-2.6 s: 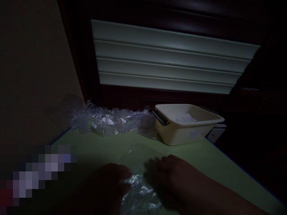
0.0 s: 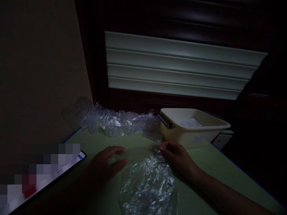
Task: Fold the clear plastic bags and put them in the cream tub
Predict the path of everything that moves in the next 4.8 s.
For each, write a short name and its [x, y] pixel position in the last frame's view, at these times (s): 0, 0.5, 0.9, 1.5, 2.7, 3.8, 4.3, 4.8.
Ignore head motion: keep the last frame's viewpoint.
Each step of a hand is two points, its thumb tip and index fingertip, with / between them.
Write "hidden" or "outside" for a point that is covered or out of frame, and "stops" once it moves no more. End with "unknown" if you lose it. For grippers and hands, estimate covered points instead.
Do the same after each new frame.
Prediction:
clear plastic bag: [147, 182] [146, 182] [147, 181] [147, 189] [146, 190] [144, 180] [141, 174] [143, 178]
left hand: [124, 158]/[124, 152] [123, 161]/[124, 163] [122, 166]/[124, 166] [121, 164]/[124, 169] [115, 173]/[126, 178] [124, 167]/[125, 159] [125, 164]/[124, 169] [122, 174]/[124, 173]
right hand: [160, 147]/[161, 150] [162, 154]/[160, 148] [162, 162]/[164, 158] [161, 160]/[167, 161] [163, 157]/[160, 161] [163, 150]/[164, 154] [158, 168]/[157, 153] [161, 167]/[164, 166]

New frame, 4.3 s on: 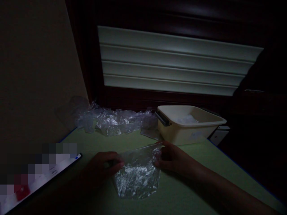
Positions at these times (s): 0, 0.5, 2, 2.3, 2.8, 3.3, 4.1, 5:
clear plastic bag: [138, 172] [140, 176] [135, 181] [135, 175] [135, 171] [140, 171] [138, 170] [137, 163]
left hand: [122, 163]/[121, 167] [119, 173]/[121, 172] unknown
right hand: [155, 165]/[154, 151] [158, 164]/[161, 164] outside/[139, 167] outside/[131, 177] [152, 178]/[142, 169] [153, 174]/[150, 178] [152, 182]/[145, 188] [149, 175]/[149, 182]

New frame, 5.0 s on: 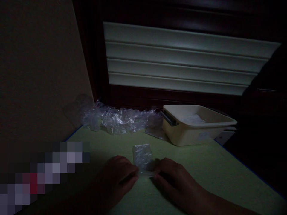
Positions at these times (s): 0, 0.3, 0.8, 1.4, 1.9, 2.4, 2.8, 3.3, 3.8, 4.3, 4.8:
clear plastic bag: [143, 162] [144, 162] [143, 160] [143, 160] [143, 160] [142, 160] [143, 157] [145, 165] [144, 167] [140, 176] [140, 178]
left hand: [132, 174]/[136, 178] [132, 170]/[137, 157] [133, 169]/[140, 167] [133, 169]/[141, 170] [134, 178]/[141, 165] [134, 173]/[143, 169] [133, 174]/[141, 163] [132, 172]/[139, 174] [132, 164]/[137, 163] [129, 167]/[138, 162] [131, 173]/[136, 177]
right hand: [155, 175]/[156, 182] [154, 171]/[154, 166] [152, 168]/[152, 170] [160, 175]/[144, 166] [153, 175]/[147, 172] [153, 175]/[144, 170] [153, 169]/[151, 176] [151, 175]/[148, 180] [151, 170]/[145, 163] [151, 184]/[137, 182] [150, 191]/[142, 189]

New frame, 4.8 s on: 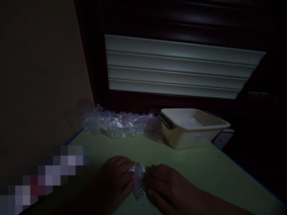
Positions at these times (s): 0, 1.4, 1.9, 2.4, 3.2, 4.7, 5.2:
clear plastic bag: [139, 180] [142, 186] [143, 172] [158, 153] [192, 116] hidden hidden
left hand: [131, 176]/[135, 180] [135, 175]/[135, 180] [136, 178]/[134, 180] [137, 174]/[139, 181] [179, 125]/[183, 126] [133, 140]/[137, 142] [113, 143]/[115, 150]
right hand: [149, 193]/[141, 192] [146, 178]/[146, 176] [151, 166]/[149, 164] [168, 143]/[165, 146] [194, 104]/[191, 105] [140, 112]/[137, 112] [120, 127]/[121, 122]

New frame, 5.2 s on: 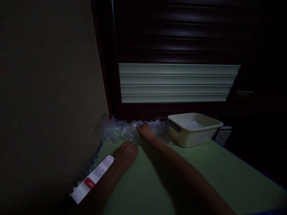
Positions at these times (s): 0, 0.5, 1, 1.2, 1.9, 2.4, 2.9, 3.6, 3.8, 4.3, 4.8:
clear plastic bag: [143, 129] [142, 130] [153, 157] [153, 157] [161, 158] [149, 148] [156, 153] [159, 150] [165, 160] [168, 174] [169, 177]
left hand: [136, 147]/[138, 152] [138, 141]/[131, 134] [144, 144]/[141, 151] [143, 144]/[139, 151] [151, 166]/[156, 147] [142, 145]/[144, 151] [149, 149]/[150, 151] [147, 144]/[147, 145] [146, 144]/[146, 143] [141, 151]/[139, 141] [153, 173]/[153, 157]
right hand: [135, 134]/[135, 129] [153, 119]/[151, 125] [166, 146]/[168, 147] [166, 146]/[169, 147] [165, 144]/[166, 146] [167, 142]/[166, 143] [159, 160]/[165, 138] [172, 135]/[171, 138] unknown

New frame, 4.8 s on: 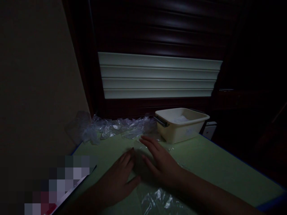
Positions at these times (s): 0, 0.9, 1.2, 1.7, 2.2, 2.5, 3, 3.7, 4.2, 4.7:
clear plastic bag: [155, 182] [149, 174] [145, 174] [147, 171] [152, 172] [153, 171] [153, 170] [153, 168] [152, 167] [150, 171]
left hand: [137, 178]/[138, 158] [132, 171]/[128, 155] [130, 170]/[125, 154] [135, 172]/[128, 152] [143, 185]/[144, 179] [147, 186]/[145, 190] [142, 188]/[144, 194] [139, 185]/[145, 188] [140, 180]/[143, 187] [137, 179]/[139, 179]
right hand: [144, 157]/[138, 140] [152, 150]/[151, 138] [144, 160]/[143, 147] [150, 162]/[148, 147] [157, 162]/[151, 159] [165, 183]/[156, 188] [170, 205]/[167, 212] [160, 175]/[158, 177] [162, 190]/[156, 179] [159, 174]/[154, 166]

